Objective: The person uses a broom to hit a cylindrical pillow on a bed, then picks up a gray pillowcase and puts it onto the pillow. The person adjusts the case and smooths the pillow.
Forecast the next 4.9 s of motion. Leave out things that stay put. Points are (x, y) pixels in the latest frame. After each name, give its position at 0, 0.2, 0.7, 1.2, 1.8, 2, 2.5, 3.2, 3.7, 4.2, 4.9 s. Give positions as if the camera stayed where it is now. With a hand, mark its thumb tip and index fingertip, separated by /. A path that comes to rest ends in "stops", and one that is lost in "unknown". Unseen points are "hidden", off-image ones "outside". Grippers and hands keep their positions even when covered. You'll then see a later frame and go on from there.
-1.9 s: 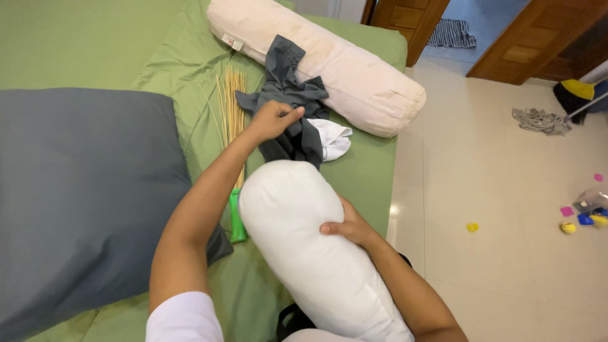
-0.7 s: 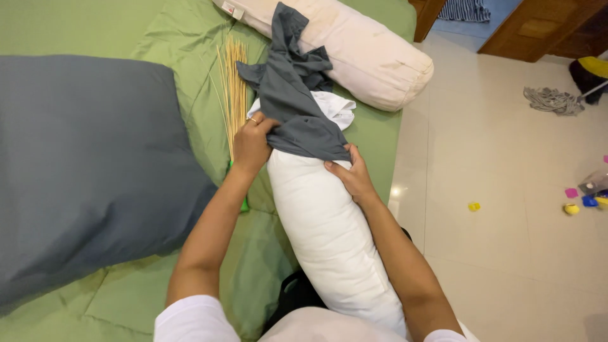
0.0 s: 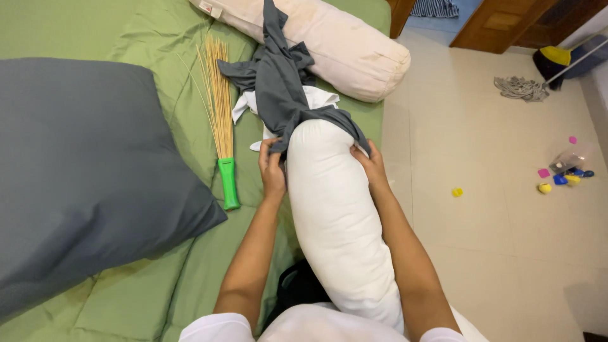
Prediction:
white cylindrical bolster pillow: (337, 220) (338, 220) (339, 233) (343, 258) (345, 234) (343, 234) (352, 228) (352, 249) (355, 247) (323, 266) (328, 256)
gray bolster pillowcase: (283, 90) (282, 89) (284, 100) (299, 126) (295, 117) (294, 114) (301, 110) (311, 119) (316, 129) (294, 150) (291, 142)
left hand: (276, 147)/(279, 141) (298, 138)/(290, 123) (303, 148)/(294, 153) (293, 163)/(290, 166) (288, 189)/(285, 175) (290, 187)/(284, 174) (310, 197)/(294, 181) (312, 199)/(311, 189) (298, 198)/(304, 188) (289, 140)/(288, 151) (261, 93)/(262, 95)
right hand: (353, 151)/(355, 144) (350, 140)/(358, 130) (352, 147)/(348, 141) (346, 206)/(342, 205) (358, 171)/(357, 164) (357, 172)/(356, 168) (359, 172)/(357, 169) (372, 191)/(366, 190) (386, 185)/(382, 167) (326, 224)/(309, 207) (337, 202)/(327, 178)

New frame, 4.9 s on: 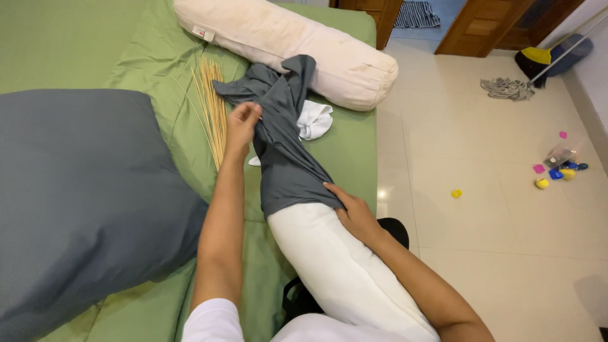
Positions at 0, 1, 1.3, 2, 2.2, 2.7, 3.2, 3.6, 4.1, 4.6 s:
white cylindrical bolster pillow: (333, 261) (350, 263) (355, 264) (356, 270) (357, 267) (368, 256) (405, 205) (363, 225) (354, 239) (355, 248)
gray bolster pillowcase: (287, 152) (302, 155) (304, 150) (305, 164) (307, 163) (310, 153) (327, 84) (307, 104) (307, 129) (307, 138)
left hand: (254, 107)/(254, 109) (289, 194)/(296, 178) (307, 192)/(311, 180) (302, 215)/(304, 207) (288, 220)/(286, 209) (305, 207)/(298, 194) (341, 161)/(335, 141) (308, 153)/(297, 149) (317, 173)/(312, 167) (306, 180)/(295, 169)
right hand: (336, 207)/(325, 184) (342, 204)/(349, 190) (318, 203)/(332, 161) (352, 207)/(348, 191) (359, 206)/(355, 193) (379, 239)/(379, 205) (427, 147)/(441, 141) (359, 168)/(371, 159) (331, 164)/(332, 137) (325, 191)/(328, 192)

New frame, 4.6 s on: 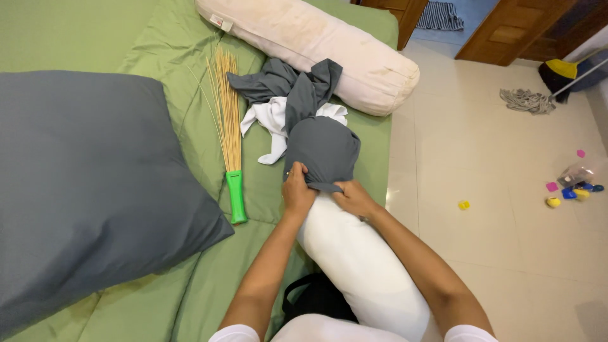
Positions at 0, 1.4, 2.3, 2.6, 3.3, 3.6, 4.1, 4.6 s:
white cylindrical bolster pillow: (359, 256) (354, 258) (359, 240) (355, 237) (365, 257) (354, 258) (366, 266) (365, 273)
gray bolster pillowcase: (319, 141) (305, 141) (340, 131) (328, 121) (309, 150) (301, 140) (325, 146) (349, 157)
left hand: (315, 183)/(305, 171) (307, 188)/(305, 182) (311, 178)/(298, 160) (298, 160)/(296, 152) (337, 211)/(325, 206) (312, 178)/(294, 164) (345, 197)/(351, 185) (325, 193)/(323, 176)
right hand: (334, 196)/(336, 197) (337, 189)/(328, 180) (369, 190)/(361, 186) (360, 183)/(365, 169) (344, 190)/(359, 162) (330, 196)/(346, 166) (359, 181)/(363, 160) (347, 216)/(357, 217)

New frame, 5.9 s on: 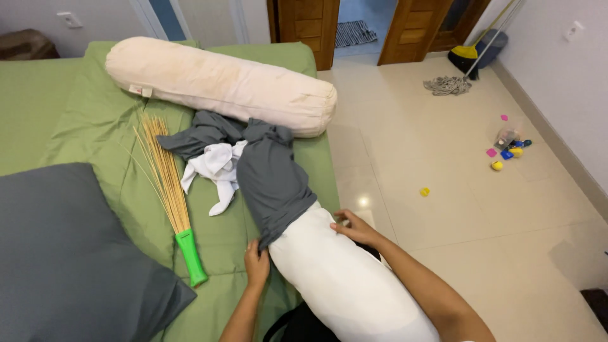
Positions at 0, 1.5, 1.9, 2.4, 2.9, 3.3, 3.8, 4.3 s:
white cylindrical bolster pillow: (337, 276) (331, 267) (336, 272) (343, 275) (346, 268) (351, 277) (350, 273) (346, 286)
gray bolster pillowcase: (274, 179) (266, 157) (277, 166) (256, 184) (284, 168) (272, 179) (257, 197) (265, 178)
left hand: (264, 247)/(260, 238) (276, 209)/(266, 204) (269, 223)/(265, 213) (290, 235)/(283, 231) (275, 231)/(270, 225) (300, 229)/(302, 233) (300, 247)/(294, 248) (268, 241)/(266, 232)
right hand: (330, 225)/(331, 217) (293, 195)/(287, 188) (303, 229)/(307, 221) (305, 210)/(298, 201) (312, 218)/(319, 211) (304, 215)/(305, 187) (313, 212)/(291, 200) (298, 232)/(298, 228)

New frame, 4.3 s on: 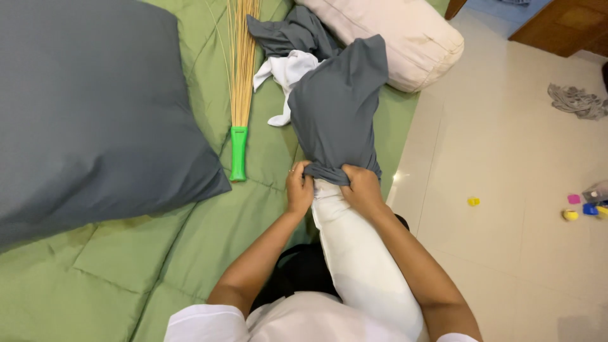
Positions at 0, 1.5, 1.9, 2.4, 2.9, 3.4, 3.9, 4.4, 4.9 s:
white cylindrical bolster pillow: (359, 255) (354, 248) (350, 245) (350, 244) (353, 243) (391, 254) (359, 273) (366, 259) (369, 261)
gray bolster pillowcase: (337, 112) (326, 116) (360, 121) (346, 116) (328, 122) (390, 121) (357, 132) (352, 119) (359, 121)
left hand: (307, 175)/(310, 165) (324, 165)/(322, 159) (322, 162)/(328, 146) (327, 166)/(327, 161) (315, 166)/(309, 165) (349, 171)/(348, 154) (340, 173)/(339, 153) (346, 179)/(345, 158) (357, 179)/(358, 157)
right hand: (342, 183)/(344, 179) (349, 175)/(344, 162) (353, 174)/(358, 175) (357, 176)/(366, 169) (365, 187)/(380, 170) (400, 210)/(425, 184) (329, 220)/(336, 197) (366, 170)/(365, 164) (381, 181)/(377, 167)

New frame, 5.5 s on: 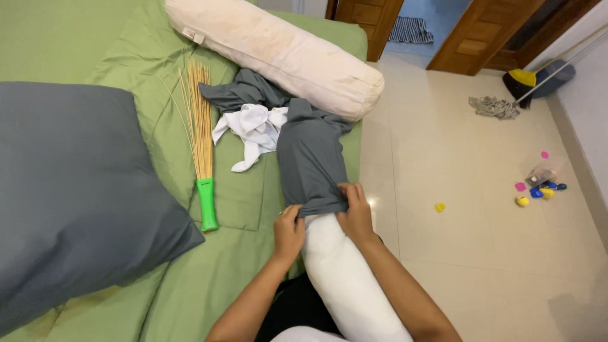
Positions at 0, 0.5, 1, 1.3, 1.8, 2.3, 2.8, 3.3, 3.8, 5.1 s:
white cylindrical bolster pillow: (344, 274) (342, 284) (343, 282) (350, 298) (348, 295) (338, 284) (341, 293) (344, 294) (342, 296) (353, 277)
gray bolster pillowcase: (312, 157) (326, 162) (334, 151) (338, 168) (336, 166) (303, 162) (322, 163) (300, 174) (305, 166) (331, 142)
left hand: (303, 217)/(304, 205) (298, 211)/(294, 208) (313, 191)/(317, 193) (344, 229)/(339, 233) (309, 210)/(313, 200) (290, 215)/(293, 200) (295, 205)/(301, 199) (326, 230)/(327, 234) (294, 220)/(290, 210) (297, 193)/(293, 167)
right hand: (343, 206)/(341, 188) (324, 229)/(326, 228) (325, 204)/(347, 168) (362, 196)/(362, 179) (343, 221)/(338, 211) (334, 214)/(326, 188) (317, 223)/(328, 213) (332, 213)/(337, 198) (324, 214)/(318, 204) (320, 210)/(335, 198)

